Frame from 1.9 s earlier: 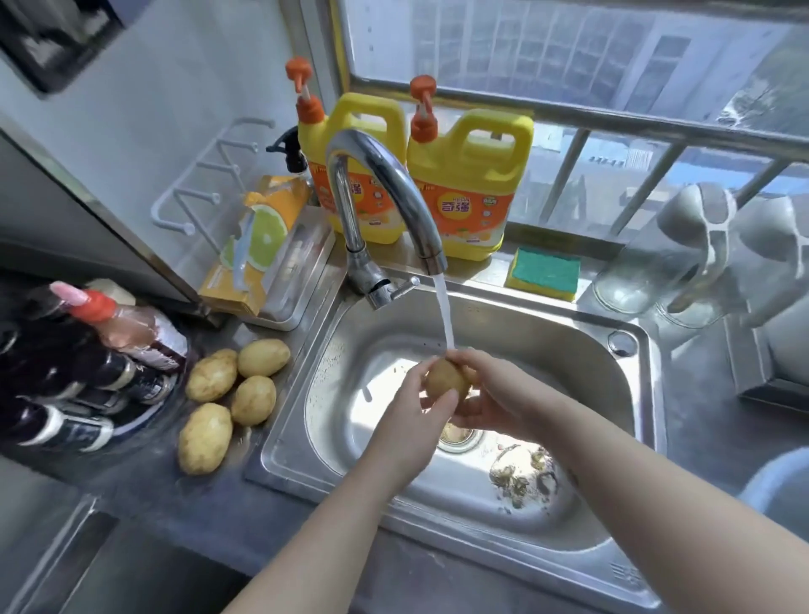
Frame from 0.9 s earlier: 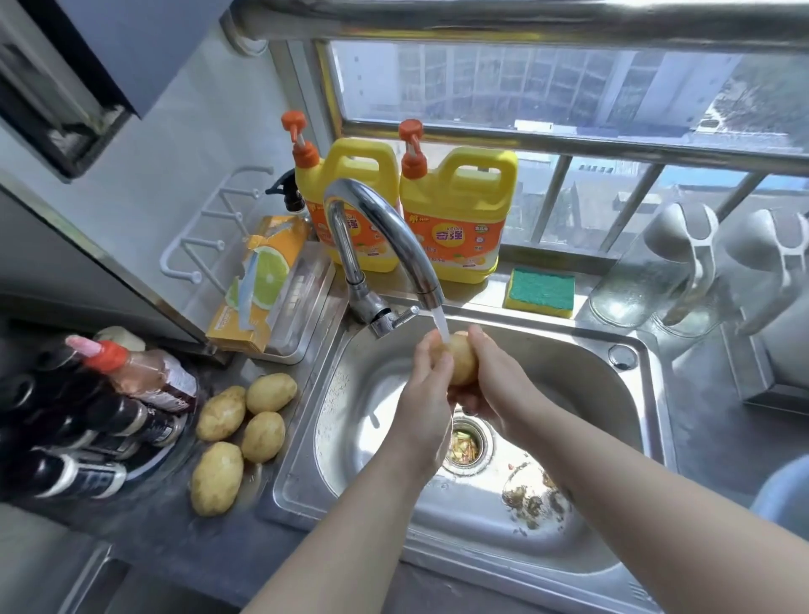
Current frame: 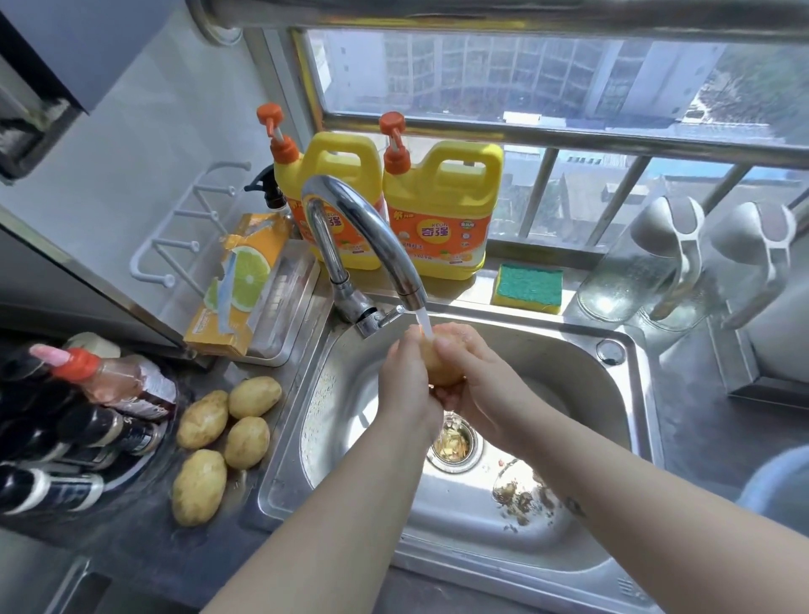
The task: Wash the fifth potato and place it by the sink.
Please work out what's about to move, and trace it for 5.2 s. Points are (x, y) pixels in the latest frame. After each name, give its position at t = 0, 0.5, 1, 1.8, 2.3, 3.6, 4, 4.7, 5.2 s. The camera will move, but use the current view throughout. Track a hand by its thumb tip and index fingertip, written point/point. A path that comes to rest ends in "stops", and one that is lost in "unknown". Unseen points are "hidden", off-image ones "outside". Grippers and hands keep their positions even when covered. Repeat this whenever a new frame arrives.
small round potato: (440, 361) (429, 359) (430, 352) (433, 347) (425, 348) (415, 355) (418, 358) (425, 357) (435, 341)
left hand: (419, 329)/(438, 333) (420, 333)/(432, 335) (444, 327)/(431, 327) (438, 333)/(431, 319) (413, 327)/(438, 331) (438, 345)/(411, 322) (409, 328)/(433, 334) (406, 325)/(435, 352) (428, 342)/(450, 349)
right hand: (435, 345)/(423, 339) (427, 338)/(404, 350) (437, 331)/(415, 335) (448, 325)/(419, 330) (402, 348)/(406, 333) (420, 327)/(394, 339) (400, 389)/(399, 331) (419, 359)/(407, 332) (428, 354)/(423, 339)

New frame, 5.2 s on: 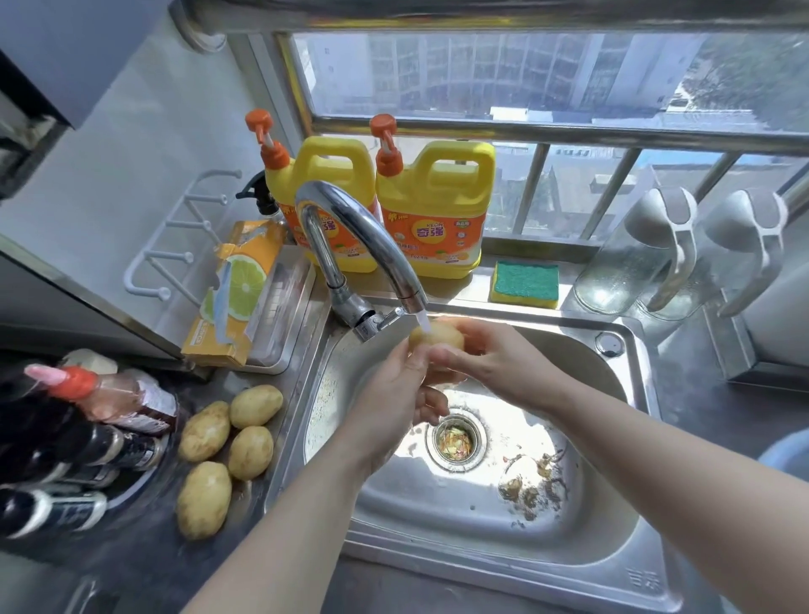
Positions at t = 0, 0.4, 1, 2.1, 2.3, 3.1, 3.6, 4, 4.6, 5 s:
small round potato: (436, 342) (445, 345) (435, 343) (434, 361) (432, 362) (415, 359) (418, 363) (420, 356) (423, 359) (437, 346)
left hand: (429, 344)/(451, 349) (422, 334)/(450, 344) (407, 324)/(463, 360) (441, 364)/(427, 335) (417, 341)/(429, 340) (394, 345)/(431, 366) (414, 354)/(437, 382) (392, 338)/(422, 342) (396, 347)/(420, 343) (415, 344)/(427, 325)
right hand: (430, 355)/(423, 340) (432, 373)/(437, 337) (423, 337)/(422, 331) (444, 323)/(437, 374) (431, 328)/(425, 350) (425, 327)/(408, 356) (433, 358)/(406, 346) (427, 362)/(407, 333) (422, 378)/(406, 337) (450, 316)/(433, 358)

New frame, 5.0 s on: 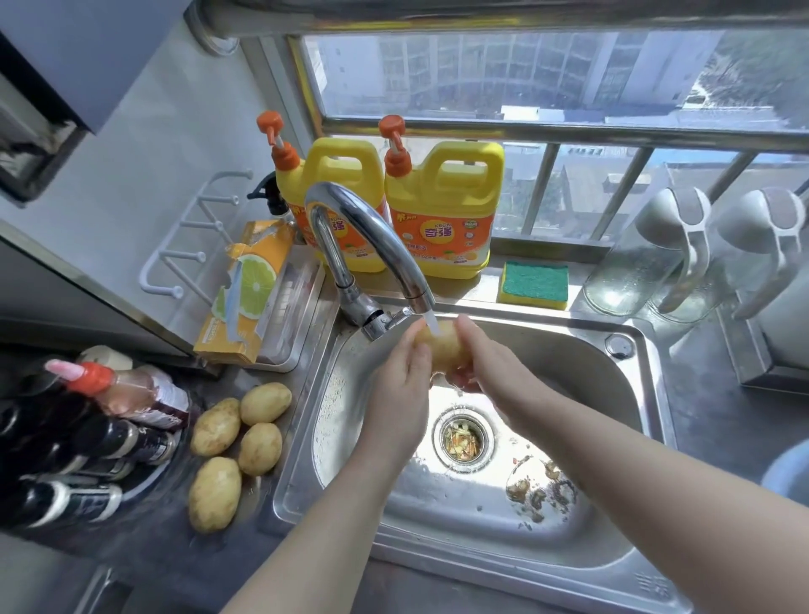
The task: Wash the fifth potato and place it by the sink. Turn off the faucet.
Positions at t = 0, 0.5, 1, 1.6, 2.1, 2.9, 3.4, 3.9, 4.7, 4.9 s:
small round potato: (444, 346) (428, 348) (425, 357) (337, 464) (255, 544) (253, 559) stops
chrome faucet lever handle: (396, 319) (396, 319) (396, 319) (396, 319) (396, 319) (396, 319) (396, 319) (393, 303) (386, 304) (386, 304)
left hand: (422, 344)/(434, 325) (445, 339)/(424, 316) (448, 373)/(424, 336) (362, 473)/(340, 433) (283, 544)/(255, 500) (393, 428)/(407, 432) (417, 336)/(429, 331) (393, 311)/(400, 301) (378, 473)/(382, 477) (385, 518)/(397, 456)
right hand: (457, 316)/(440, 358) (453, 325)/(432, 355) (443, 354)/(419, 366) (393, 452)/(397, 442) (362, 490)/(366, 480) (436, 358)/(429, 383) (492, 356)/(480, 373) (481, 359)/(472, 374) (458, 448)/(459, 441) (445, 491)/(423, 456)

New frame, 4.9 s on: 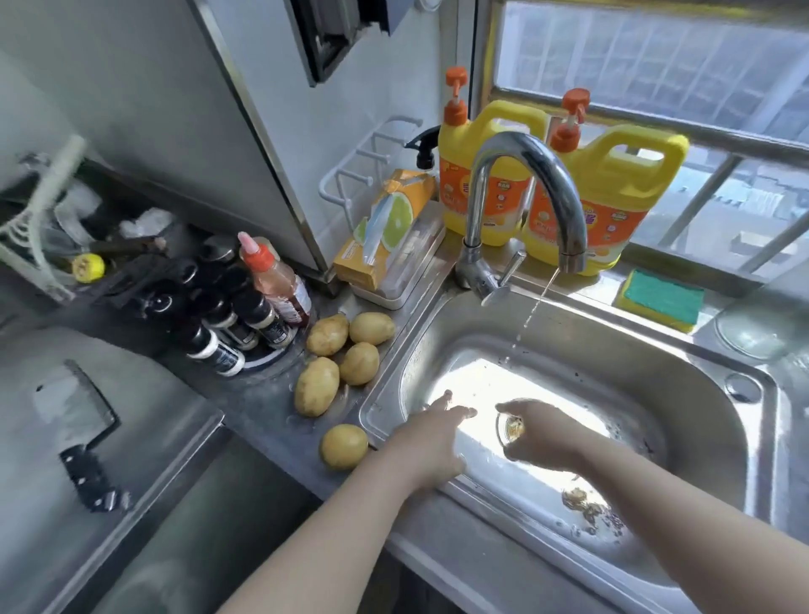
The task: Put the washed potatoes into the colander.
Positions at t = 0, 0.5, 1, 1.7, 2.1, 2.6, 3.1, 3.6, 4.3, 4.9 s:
small round potato: (344, 447) (344, 447) (340, 442) (341, 437) (423, 406) outside outside hidden hidden hidden
large oblong potato: (317, 386) (317, 386) (321, 381) (327, 386) (410, 371) outside outside outside hidden hidden
smooth pale oval potato: (372, 328) (372, 328) (362, 324) (370, 326) hidden hidden hidden outside hidden hidden
small brownish potato: (359, 363) (359, 363) (357, 364) (366, 366) (490, 343) outside outside outside hidden hidden
left hand: (454, 459)/(475, 413) (356, 483)/(336, 384) (357, 479)/(350, 418) (369, 467)/(353, 432) (441, 407)/(435, 414) outside outside outside (510, 425)/(511, 410) (343, 356)/(333, 321)
right hand: (515, 459)/(497, 423) (384, 401)/(366, 358) (361, 400)/(347, 342) (367, 399)/(363, 350) (467, 366)/(477, 360) outside outside outside (567, 452)/(564, 439) (468, 429)/(474, 416)

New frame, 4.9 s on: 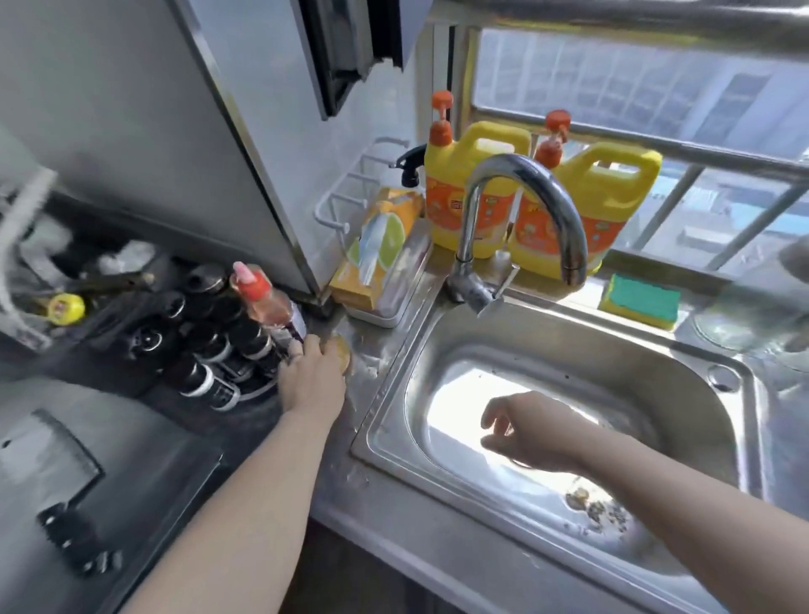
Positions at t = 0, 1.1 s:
blotchy oval potato: (335, 356) outside
left hand: (342, 379)/(330, 343) outside
right hand: (480, 442)/(483, 429) outside

